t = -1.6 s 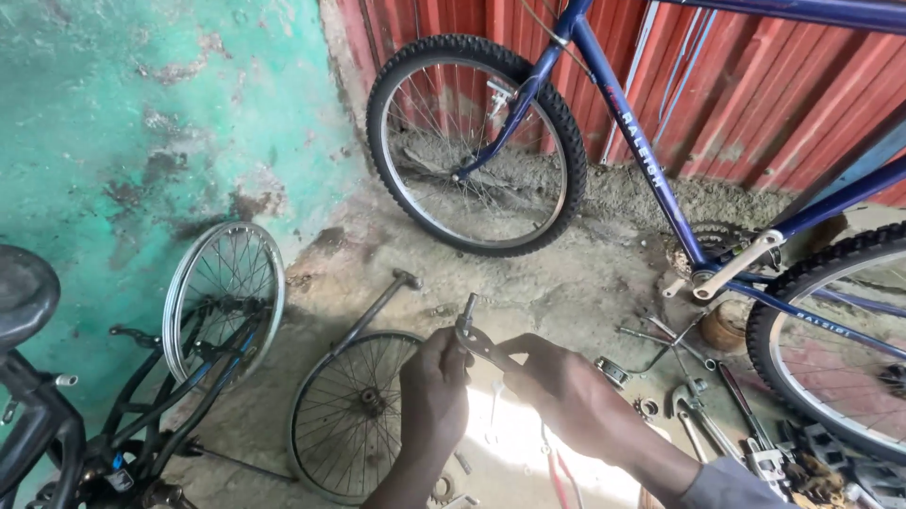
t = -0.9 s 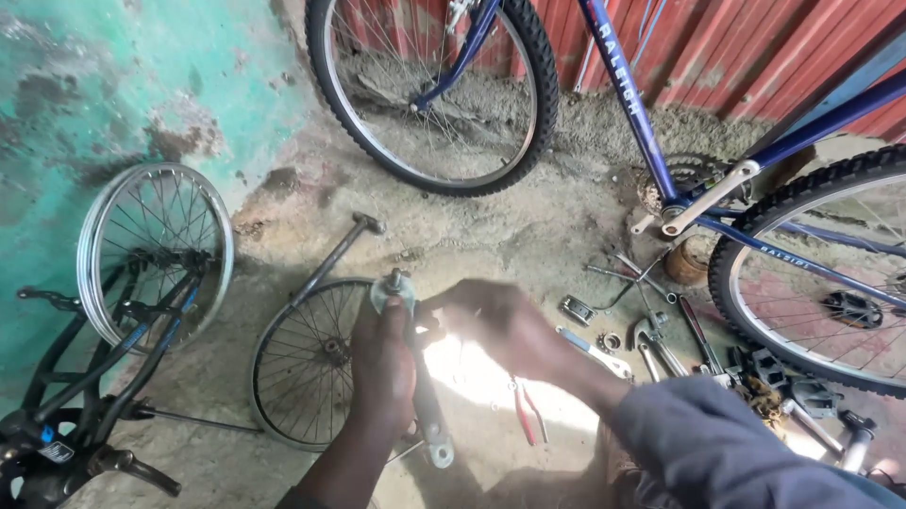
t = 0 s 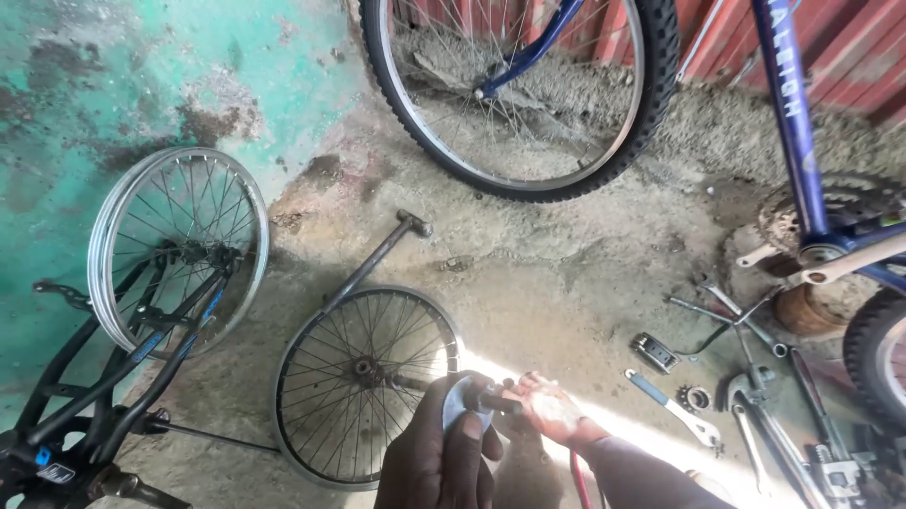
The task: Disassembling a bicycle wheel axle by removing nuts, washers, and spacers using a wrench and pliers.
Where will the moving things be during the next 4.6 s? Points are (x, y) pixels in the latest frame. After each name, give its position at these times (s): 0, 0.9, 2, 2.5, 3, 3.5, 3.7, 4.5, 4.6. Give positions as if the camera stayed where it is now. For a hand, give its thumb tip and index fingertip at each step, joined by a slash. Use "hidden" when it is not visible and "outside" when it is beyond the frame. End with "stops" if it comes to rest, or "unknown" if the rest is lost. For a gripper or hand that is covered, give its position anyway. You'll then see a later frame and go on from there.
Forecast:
steel wheel axle with nuts: (450, 394) (545, 456) (530, 435) (542, 462) outside (560, 488) (563, 472) outside outside
flat dark cone wrench: (456, 431) (556, 499) (563, 496) (551, 503) outside outside outside outside outside
silver double open-ended wrench: hidden (617, 508) outside outside (717, 472) outside outside outside outside
left hand: (473, 421)/(493, 386) (550, 486)/(595, 465) (541, 478)/(582, 418) (553, 502)/(602, 496) (519, 490)/outside (513, 493)/(591, 470) (517, 484)/(582, 449) outside outside
right hand: (513, 402)/(510, 397) outside (593, 484)/outside outside (662, 449)/(618, 438) outside outside outside outside

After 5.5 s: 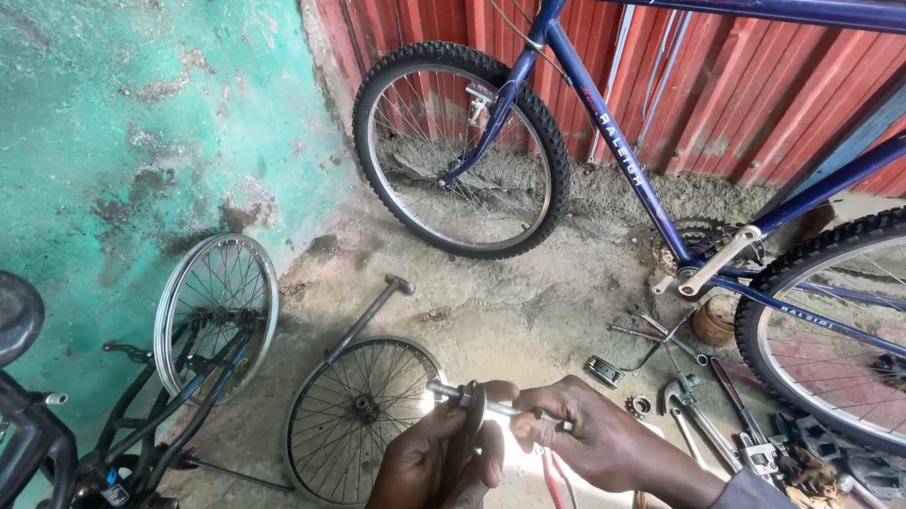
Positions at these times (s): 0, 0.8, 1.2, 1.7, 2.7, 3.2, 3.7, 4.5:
steel wheel axle with nuts: (493, 404) (484, 397) (488, 397) (477, 409) (486, 402) (463, 414) (459, 410) (472, 405)
flat dark cone wrench: (466, 436) (454, 431) (439, 429) (457, 443) (465, 438) (455, 457) (459, 442) (477, 442)
silver double open-ended wrench: (563, 428) (570, 412) (574, 441) (575, 455) (546, 451) (549, 393) (518, 421) (509, 432)
left hand: (460, 414)/(511, 396) (452, 404)/(484, 396) (437, 405)/(474, 389) (452, 401)/(498, 411) (448, 405)/(499, 389) (450, 414)/(478, 420) (447, 404)/(480, 414) (462, 397)/(500, 409)
right hand: (523, 426)/(519, 421) (527, 398)/(506, 401) (564, 347)/(506, 382) (524, 406)/(515, 448) (507, 415)/(524, 416) (523, 388)/(541, 374) (501, 417)/(516, 431) (491, 417)/(505, 449)

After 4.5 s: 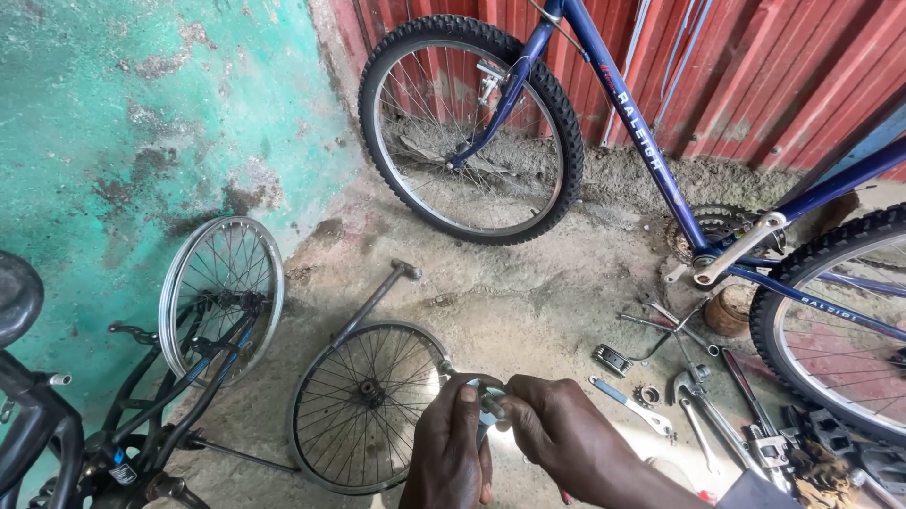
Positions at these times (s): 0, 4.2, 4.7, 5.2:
steel wheel axle with nuts: (474, 393) (456, 413) (452, 406) (465, 389)
flat dark cone wrench: (478, 431) (444, 467) (385, 452) (416, 455)
silver double open-ended wrench: (512, 421) (487, 487) (555, 409) (562, 405)
left hand: (464, 385)/(503, 397) (462, 432)/(502, 409) (366, 370)/(444, 392) (408, 377)/(436, 380)
right hand: (493, 405)/(508, 438) outside (539, 366)/(492, 381) (532, 381)/(516, 387)

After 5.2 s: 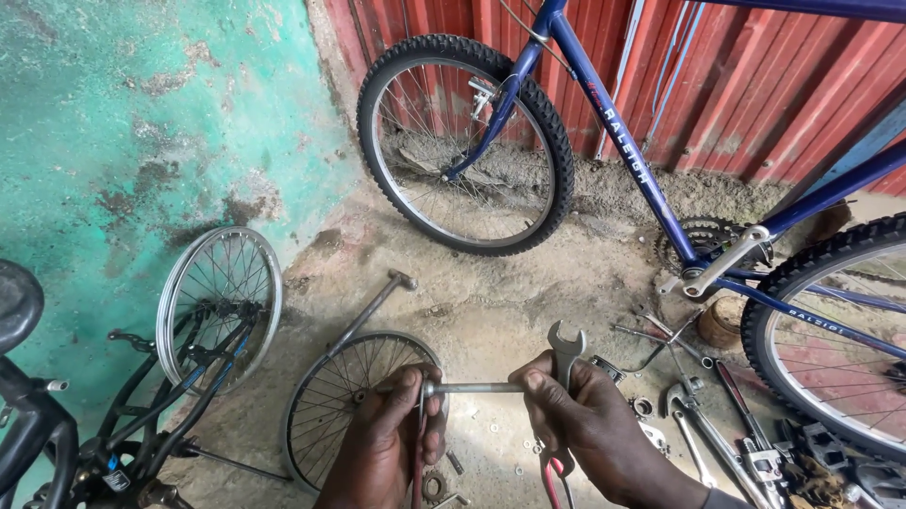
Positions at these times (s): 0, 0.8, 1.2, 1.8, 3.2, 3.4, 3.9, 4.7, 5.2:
steel wheel axle with nuts: (467, 387) (429, 394) (426, 387) (424, 402) (401, 377) (409, 377) (421, 378) (416, 398) (439, 445)
flat dark cone wrench: (420, 450) (408, 462) (368, 403) (339, 451) (362, 433) (371, 427) (389, 428) (425, 454) (402, 448)
silver double open-ended wrench: (561, 403) (521, 422) (520, 497) (536, 504) stops
long offset ring spanner: hidden hidden hidden hidden (501, 464) (507, 456) (520, 433) (559, 413) (569, 474)
left hand: (412, 375)/(439, 378) (369, 375)/(385, 384) (406, 351)/(422, 376) (432, 381)/(430, 402) (335, 344)/(362, 346) (340, 343)/(369, 348) (346, 361)/(366, 358) (387, 381)/(389, 415) (423, 410)/(403, 450)
right hand: (532, 379)/(517, 386) (522, 397)/(501, 441) (509, 503)/outside (511, 505)/(507, 487) (515, 377)/(477, 390) (508, 369)/(487, 404) (506, 362)/(473, 364) (510, 409)/(521, 415) outside/(569, 480)

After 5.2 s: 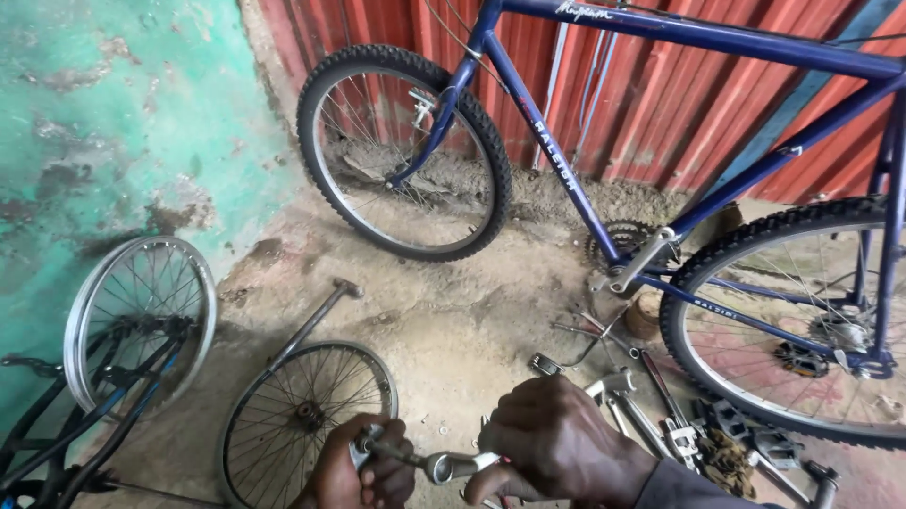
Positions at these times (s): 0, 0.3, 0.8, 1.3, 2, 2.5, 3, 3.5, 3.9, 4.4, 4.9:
steel wheel axle with nuts: (399, 452) (356, 407) (353, 408) (366, 414) (394, 399) (404, 397) (384, 391) (422, 378) (472, 335) (467, 342) (477, 327)
flat dark cone wrench: (362, 460) (350, 449) (306, 444) (316, 442) (345, 439) (402, 448) (366, 445) (381, 433) (404, 489) outside outside
silver double open-ended wrench: (495, 502) (495, 502) (495, 502) (495, 502) (495, 502) (495, 502) (495, 502) (495, 502) (495, 502) outside (473, 464)
long offset ring spanner: (517, 455) (533, 418) (480, 457) (484, 454) (501, 444) (515, 428) (521, 426) (517, 432) (533, 419) (533, 422) (542, 401)
left hand: (381, 420)/(363, 461) (309, 364)/(314, 402) (275, 380)/(320, 409) (287, 398)/(328, 424) (305, 391)/(350, 415) (335, 386)/(370, 413) (292, 363)/(345, 395) (346, 370)/(397, 400) (441, 452)/(434, 474) outside unknown
right hand: (469, 495)/(518, 462) (486, 415)/(519, 447) (471, 386)/(458, 431) (472, 379)/(456, 427) (482, 362)/(477, 406) (473, 370)/(473, 395) (480, 364)/(461, 359) (481, 381)/(463, 390) (506, 344)/(487, 359) (506, 356)/(486, 372) (515, 339)/(494, 345)

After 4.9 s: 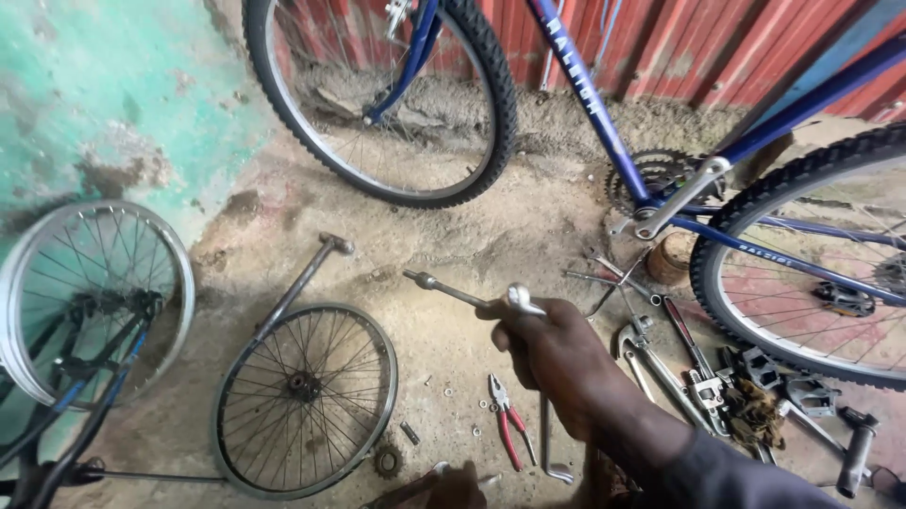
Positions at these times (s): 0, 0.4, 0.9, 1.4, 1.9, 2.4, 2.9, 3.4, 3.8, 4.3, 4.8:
steel wheel axle with nuts: (456, 293) (458, 243) (404, 327) (432, 334) (436, 349) (408, 346) (417, 403) (414, 361) (423, 348) (416, 350) (421, 384)
long offset ring spanner: (542, 389) (551, 350) (498, 394) (510, 400) (495, 422) (493, 403) (503, 406) (515, 402) (500, 414) (512, 382) (511, 381)
right hand: (508, 308)/(480, 314) (514, 258)/(482, 273) (484, 279)/(436, 305) (448, 343)/(444, 354) (442, 342)/(437, 361) (459, 317)/(445, 331) (445, 348)/(424, 352) (434, 379)/(419, 350) (430, 387)/(413, 389) (433, 368)/(419, 382) (442, 383)/(428, 402)

